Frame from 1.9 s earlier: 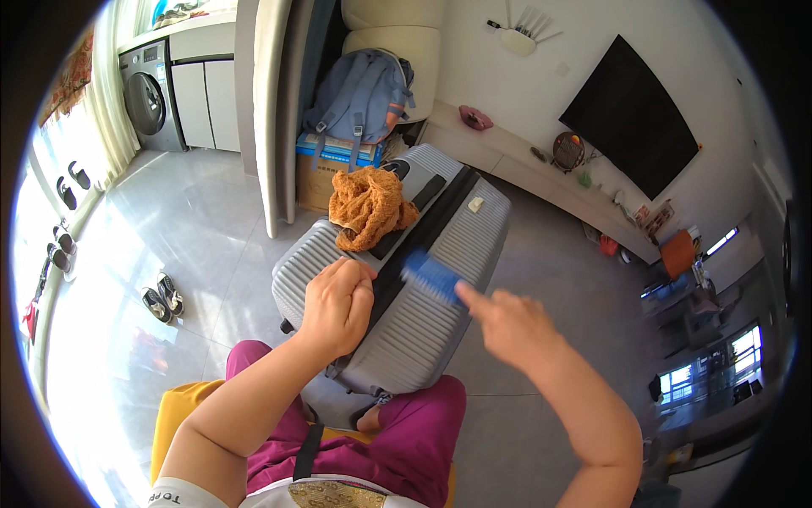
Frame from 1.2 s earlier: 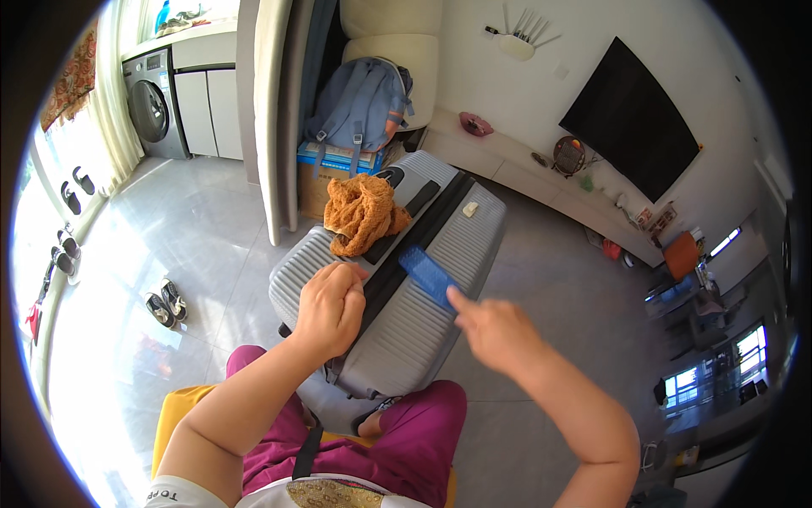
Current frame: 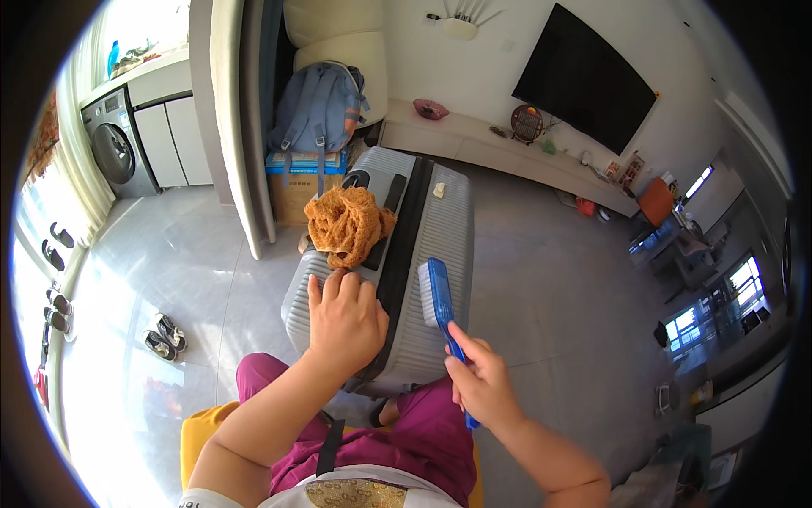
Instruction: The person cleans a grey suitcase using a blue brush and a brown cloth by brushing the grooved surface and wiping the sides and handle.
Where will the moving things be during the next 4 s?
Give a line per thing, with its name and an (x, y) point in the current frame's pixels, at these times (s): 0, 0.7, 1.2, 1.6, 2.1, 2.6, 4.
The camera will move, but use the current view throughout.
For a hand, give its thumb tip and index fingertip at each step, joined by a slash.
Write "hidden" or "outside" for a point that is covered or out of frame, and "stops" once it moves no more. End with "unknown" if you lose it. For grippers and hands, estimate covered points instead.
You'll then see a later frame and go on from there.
grey ribbed suitcase: (387, 269) (395, 264) (395, 261) stops
blue brush with white bristles: (448, 330) (438, 305) (438, 345) (432, 337) (434, 316) (434, 292) (428, 303)
left hand: (373, 305)/(367, 289) (394, 319)/(389, 293) (395, 325)/(390, 296) (393, 324)/(389, 295) (392, 322)/(386, 291) (392, 322)/(386, 291) (386, 313)/(382, 287)
right hand: (447, 360)/(446, 329) (425, 313)/(441, 284) (424, 359)/(433, 315) (418, 355)/(429, 315) (418, 331)/(429, 291) (423, 300)/(431, 269) (417, 305)/(422, 277)

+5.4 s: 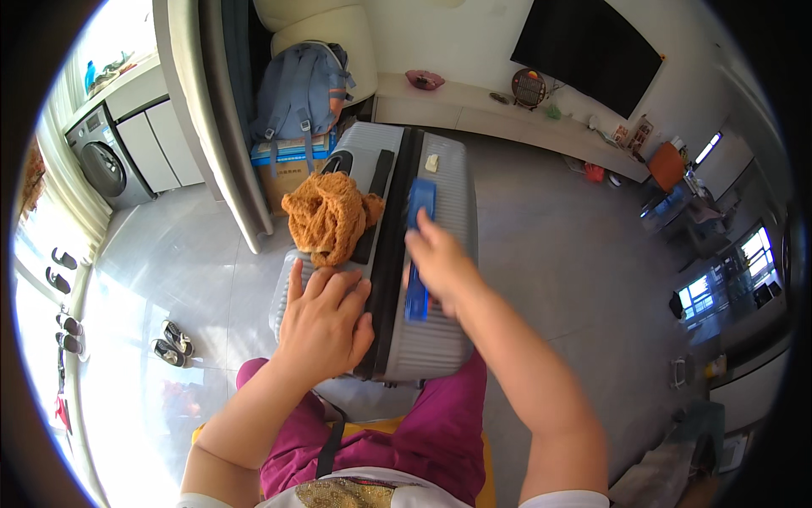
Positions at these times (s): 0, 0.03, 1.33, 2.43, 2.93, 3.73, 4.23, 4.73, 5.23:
grey ribbed suitcase: (384, 254) (387, 254) (368, 231) (362, 236) (362, 239) (357, 250) stops
blue brush with white bristles: (420, 241) (425, 231) (481, 287) (428, 235) (417, 271) (412, 342) (413, 371) (421, 374) (436, 364)
left hand: (368, 318)/(366, 287) (369, 315)/(368, 286) (325, 274)/(327, 253) (324, 281)/(327, 258) (321, 278)/(325, 257) (324, 271)/(331, 251) stops
right hand: (410, 239)/(425, 217) (412, 221)/(427, 204) (487, 331)/(485, 276) (452, 251)/(430, 235) (450, 290)/(424, 270) (451, 368)/(411, 346) (437, 393)/(408, 372) (447, 402)/(419, 378) (460, 387)/(436, 371)

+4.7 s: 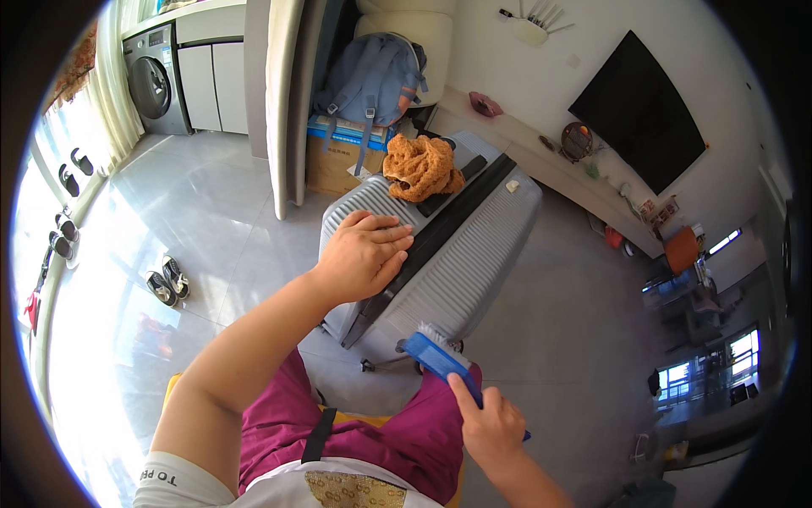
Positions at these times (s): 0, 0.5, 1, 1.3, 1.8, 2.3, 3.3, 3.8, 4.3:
blue brush with white bristles: (454, 373) (466, 368) (452, 353) (443, 355) (442, 357) (442, 342) (494, 280) (494, 253) (485, 247)
right hand: (470, 404)/(453, 376) (481, 394)/(467, 373) (467, 367)/(452, 352) (456, 372)/(440, 352) (455, 371)/(444, 353) (460, 362)/(443, 342) (496, 311)/(494, 284) (503, 278)/(498, 252) (478, 266)/(498, 240)

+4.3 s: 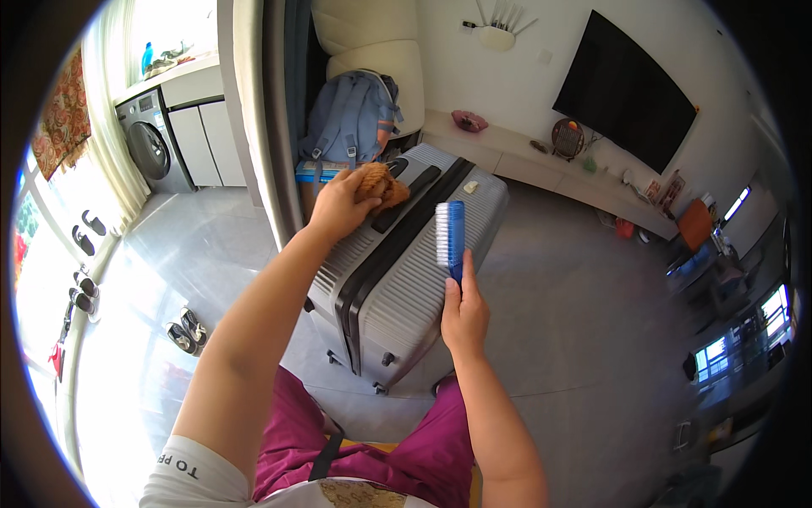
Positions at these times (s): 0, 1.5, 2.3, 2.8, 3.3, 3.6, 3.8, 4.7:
blue brush with white bristles: (454, 260) (397, 263) (402, 368) (507, 305) (463, 372) (392, 342) (431, 347) (461, 246)
orange-brown cloth: (377, 187) (387, 295) (426, 354) (472, 300) (436, 363) (388, 348) (409, 351) (433, 270)
left hand: (378, 204)/(366, 169) (354, 252)/(355, 230) (357, 254)/(362, 230) (360, 251)/(362, 228) (362, 249)/(362, 225) (362, 251)/(363, 227) (362, 254)/(365, 231) (356, 270)/(363, 246)
right hand: (449, 281)/(468, 251) (394, 303)/(414, 268) (420, 367)/(413, 350) (470, 304)/(490, 300) (430, 364)/(453, 360) (396, 355)/(405, 337) (421, 356)/(438, 342) (442, 274)/(461, 257)

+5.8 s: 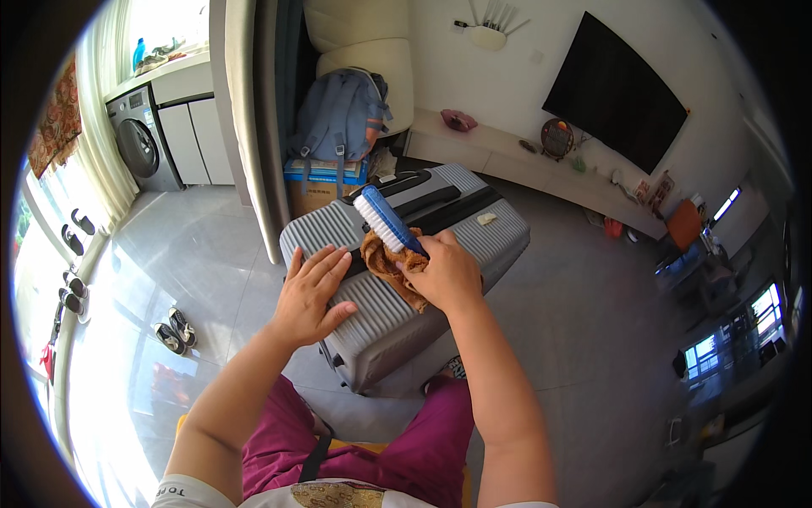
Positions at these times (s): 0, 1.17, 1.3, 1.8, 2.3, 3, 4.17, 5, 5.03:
grey ribbed suitcase: (403, 271) (414, 282) (411, 283) (411, 283) (411, 283) (411, 283) (409, 290) (398, 284) (399, 284)
blue brush with white bristles: (401, 236) (467, 301) (470, 298) (468, 302) (489, 311) (453, 282) (469, 346) (412, 346) (390, 349)
orange-brown cloth: (392, 263) (321, 265) (351, 264) (378, 271) (363, 277) (366, 275) (370, 275) (349, 265) (351, 264)
left hand: (356, 306)/(347, 256) (379, 275)/(384, 251) (423, 260)/(423, 241) (382, 275)/(391, 247) (376, 290)/(375, 257) (382, 282)/(380, 256) (374, 291)/(374, 242) (349, 267)/(355, 228) (350, 266)/(357, 228)
right hand: (403, 272)/(419, 248) (473, 314)/(478, 294) (474, 313)/(478, 294) (474, 311)/(475, 294) (502, 344)/(495, 312) (469, 315)/(450, 282) (455, 379)/(461, 347) (397, 383)/(397, 349) (383, 388)/(379, 354)

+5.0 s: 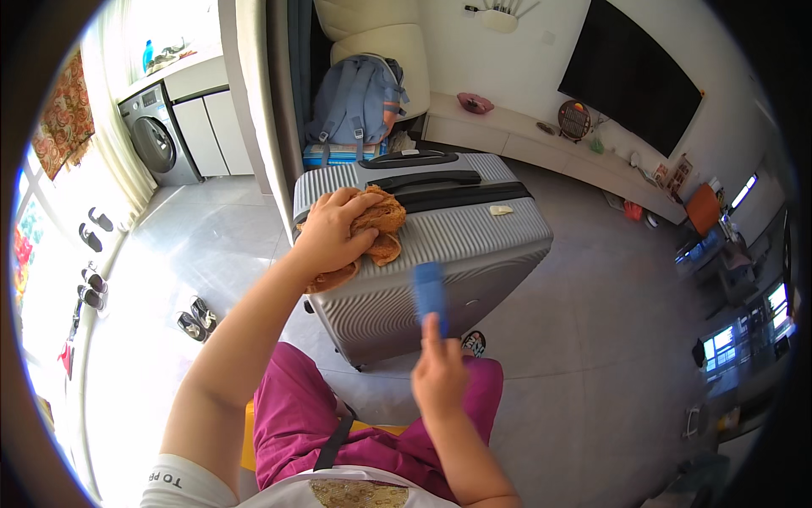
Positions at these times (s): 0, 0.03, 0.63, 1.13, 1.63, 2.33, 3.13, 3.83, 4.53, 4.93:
grey ribbed suitcase: (419, 251) (420, 251) (431, 250) (432, 241) (407, 231) (421, 220) (443, 223) (448, 216) (395, 227) (390, 225)
blue brush with white bristles: (433, 315) (411, 317) (443, 306) (522, 262) (518, 210) (522, 223) (484, 295) (514, 287) (461, 271) (552, 286)
orange-brown cloth: (370, 232) (372, 232) (367, 228) (347, 222) (344, 252) (486, 253) (429, 236) (486, 290) (427, 268) (485, 298)
left hand: (370, 234)/(376, 197) (371, 233)/(378, 196) (363, 231)/(374, 196) (339, 229)/(356, 196) (343, 266)/(359, 238) (511, 283)/(522, 276) (436, 228)/(436, 205) (476, 302)/(481, 245) (368, 231)/(355, 205) (408, 231)/(410, 213)
right hand: (418, 353)/(418, 316) (403, 359)/(400, 322) (426, 330)/(442, 307) (505, 280)/(527, 263) (510, 208)/(509, 223) (522, 224)/(515, 237) (475, 304)/(490, 290) (484, 290)/(500, 273) (433, 269)/(450, 252) (532, 284)/(521, 264)

